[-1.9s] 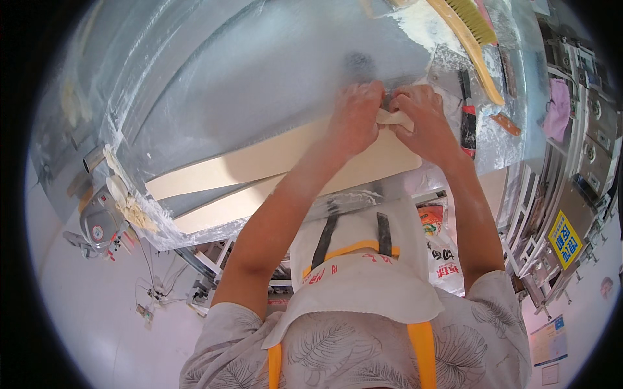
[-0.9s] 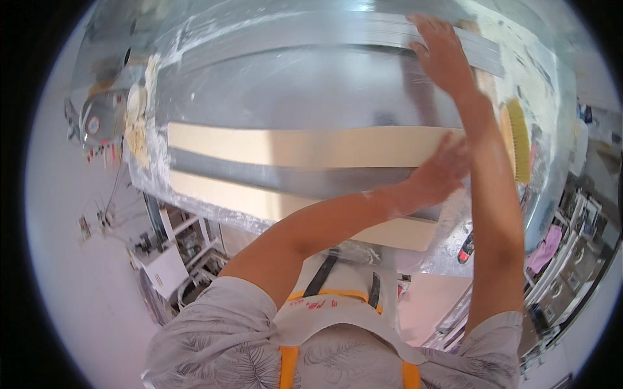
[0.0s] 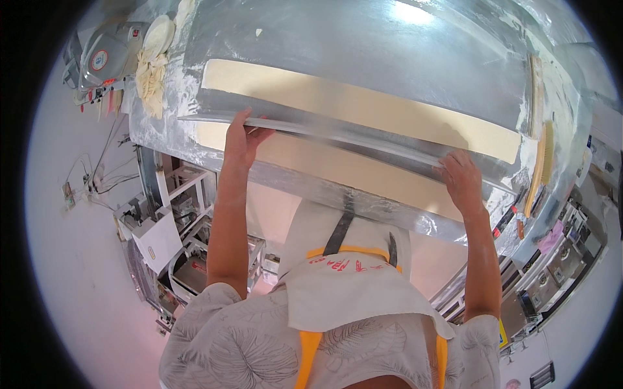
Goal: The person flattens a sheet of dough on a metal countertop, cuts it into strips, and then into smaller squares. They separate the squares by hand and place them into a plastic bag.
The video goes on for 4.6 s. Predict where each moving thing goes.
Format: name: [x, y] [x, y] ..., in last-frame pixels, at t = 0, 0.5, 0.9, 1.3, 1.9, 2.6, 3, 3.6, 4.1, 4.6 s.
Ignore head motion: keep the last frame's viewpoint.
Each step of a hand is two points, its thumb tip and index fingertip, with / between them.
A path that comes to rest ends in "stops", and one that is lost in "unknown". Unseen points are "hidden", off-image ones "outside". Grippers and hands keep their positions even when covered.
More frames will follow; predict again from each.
long dough strip: [360, 105] [364, 84] [369, 53] [365, 51] [360, 48] stops
long metal straightedge: [350, 136] [359, 102] [366, 71] [369, 55] [390, 53] stops
wooden hand brush: [540, 165] [540, 165] [540, 165] [540, 165] [540, 165] [540, 165] [538, 156] [272, 175] [294, 189] [492, 253]
red and black utility knife: [505, 220] [505, 220] [505, 220] [505, 220] [505, 220] [520, 204] stops
left hand: [248, 108]/[254, 113] [244, 78]/[256, 80] [241, 51]/[252, 55] [242, 16]/[241, 35] [457, 151]/[464, 163] [443, 206]/[443, 203] [418, 225]/[419, 220] [289, 238]/[290, 233] [240, 235]/[242, 233] [255, 237]/[257, 235]
right hand: [441, 169]/[445, 164] [441, 133]/[450, 131] [444, 104]/[454, 100] [441, 69]/[456, 65] [456, 178]/[468, 167] [507, 218]/[515, 218] [527, 187]/[531, 183] [309, 220]/[305, 217] [316, 224]/[319, 220] [486, 274]/[486, 271]

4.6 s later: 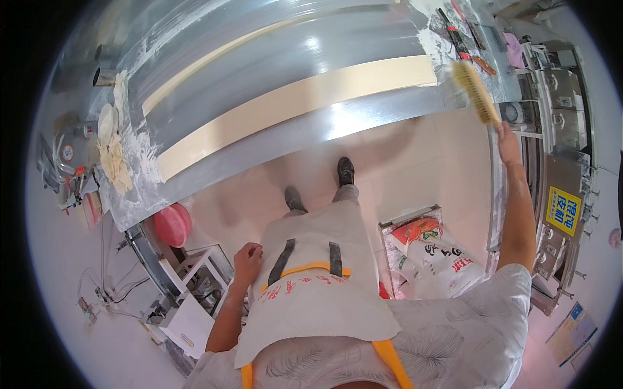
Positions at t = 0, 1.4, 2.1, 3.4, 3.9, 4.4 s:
wooden hand brush: [480, 97] [154, 173] [150, 158] [129, 142] stops
red and black utility knife: [453, 32] [453, 32] [453, 32] [453, 32] [452, 30] [422, 14]
cleaver with brown wooden handle: [465, 53] [465, 53] [465, 53] [465, 53] [465, 53] [455, 34]
left hand: [259, 249]/[260, 248] [217, 268]/[219, 266] [194, 259]/[197, 257] [137, 162]/[162, 146] [325, 92]/[329, 91] [358, 75]/[359, 77]
right hand: [496, 122]/[497, 125] [166, 210]/[170, 203] [155, 188]/[160, 176] [161, 174]/[156, 157] [453, 56]/[463, 54] [441, 42]/[444, 39]

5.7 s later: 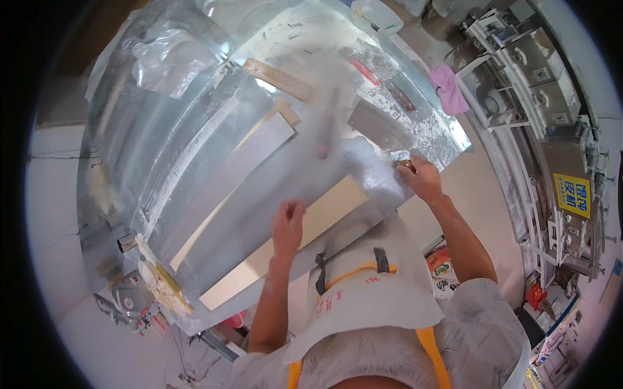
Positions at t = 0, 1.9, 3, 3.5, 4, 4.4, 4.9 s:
steel cleaver with dark handle: [386, 78] [388, 85] [244, 257] [210, 277] [235, 316] [248, 328] [270, 320]
small grey square template: hidden outside [252, 319] [215, 302] [206, 301] stops
left hand: [297, 204]/[299, 202] outside [245, 325]/[247, 320] [215, 307]/[216, 304] [208, 305]/[208, 302] [214, 308]/[221, 309] [215, 303]/[199, 294]
right hand: [402, 170]/[408, 166] [411, 123]/[421, 122] [268, 284]/[276, 284] [228, 300]/[233, 300] [248, 332]/[251, 333] [259, 343]/[262, 343] [280, 337]/[283, 336]

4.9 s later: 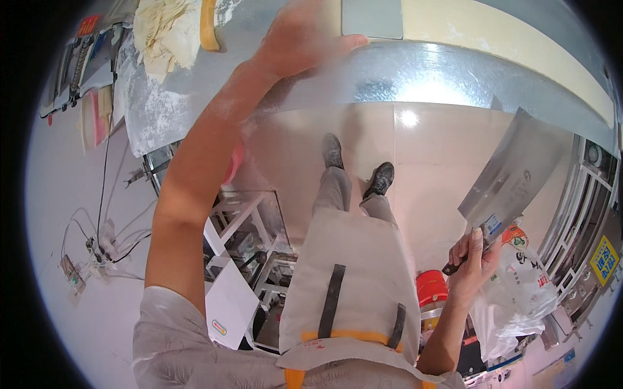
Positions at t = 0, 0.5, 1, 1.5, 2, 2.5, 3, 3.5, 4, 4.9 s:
steel cleaver with dark handle: [513, 175] [505, 192] [492, 191] [483, 181] [483, 179] [336, 135] [345, 34] [353, 38] [320, 50] [414, 14]
small grey square template: [372, 16] [366, 13] [370, 11] [370, 12] [370, 13] [373, 20] [386, 22] [381, 20] [378, 24] [369, 14]
small dough end piece: hidden hidden hidden hidden hidden hidden hidden [327, 34] [302, 34] [282, 30]
left hand: [357, 41]/outside [352, 50]/outside [358, 47]/outside [365, 43]/[373, 4] [360, 36]/[373, 7] [368, 20]/[377, 6] [373, 14]/[383, 15] [374, 4]/[374, 11] [371, 15]/[379, 5] [368, 46]/[375, 21]
right hand: [477, 231]/[479, 230] [472, 242]/[475, 238] [460, 243]/[463, 236] [450, 238]/[453, 233] [454, 241]/[451, 238] [356, 227]/[371, 228] [352, 101]/[364, 101] [361, 108]/[372, 98] [339, 126]/[347, 115] [426, 92]/[443, 95]

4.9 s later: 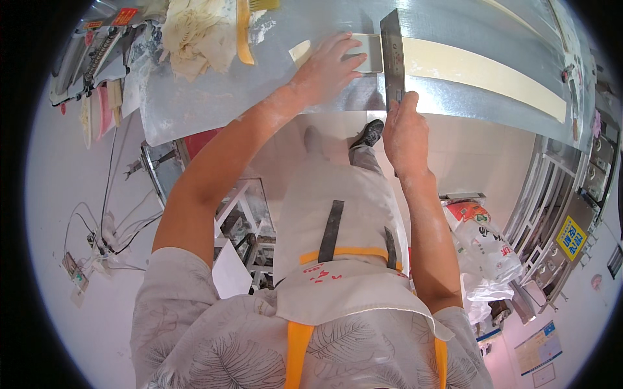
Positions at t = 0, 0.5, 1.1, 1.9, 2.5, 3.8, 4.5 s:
steel cleaver with dark handle: [392, 58] [386, 58] [441, 75] [446, 83] [437, 76] [464, 76] [467, 87]
small grey square template: [363, 53] [362, 53] [390, 43] [396, 56] [396, 57] [411, 27] [429, 58]
left hand: [360, 75]/[367, 59] [359, 75]/[366, 59] [384, 34]/[383, 29] [391, 75]/[397, 34] [392, 77]/[396, 36] [406, 17]/[399, 15] [425, 80]/[430, 39]
right hand: [394, 107]/[404, 109] [389, 112]/[396, 107] [422, 125]/[429, 132] [433, 127]/[440, 138] [432, 118]/[440, 124] [444, 119]/[451, 127] [451, 128]/[456, 137]

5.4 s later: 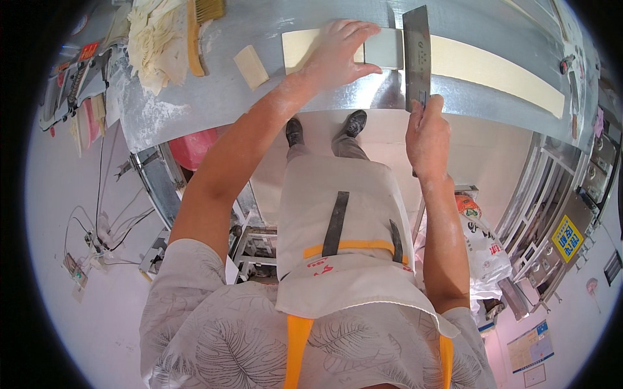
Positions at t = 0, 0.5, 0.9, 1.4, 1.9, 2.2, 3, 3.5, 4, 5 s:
steel cleaver with dark handle: [417, 60] [407, 54] [444, 69] [466, 92] [461, 80] [454, 72] [433, 59] [490, 83] [492, 90] [481, 75]
small grey square template: [384, 49] [384, 49] [391, 22] [422, 52] [420, 52] [420, 52] [421, 52] [455, 59] stops
left hand: [379, 70]/[383, 31] [377, 70]/[382, 40] [383, 15]/[377, 7] [417, 75]/[424, 31] [416, 74]/[422, 32] [416, 74]/[421, 33] [419, 71]/[422, 39] [454, 48]/[444, 43] [447, 78]/[455, 39] [448, 80]/[454, 41]
right hand: [415, 105]/[427, 109] [404, 104]/[416, 105] [426, 119]/[435, 126] [447, 133]/[451, 144] [447, 123]/[454, 131] [448, 115]/[456, 120] [432, 112]/[439, 110] [469, 126]/[471, 137] [476, 134]/[480, 142] [476, 113]/[483, 120]

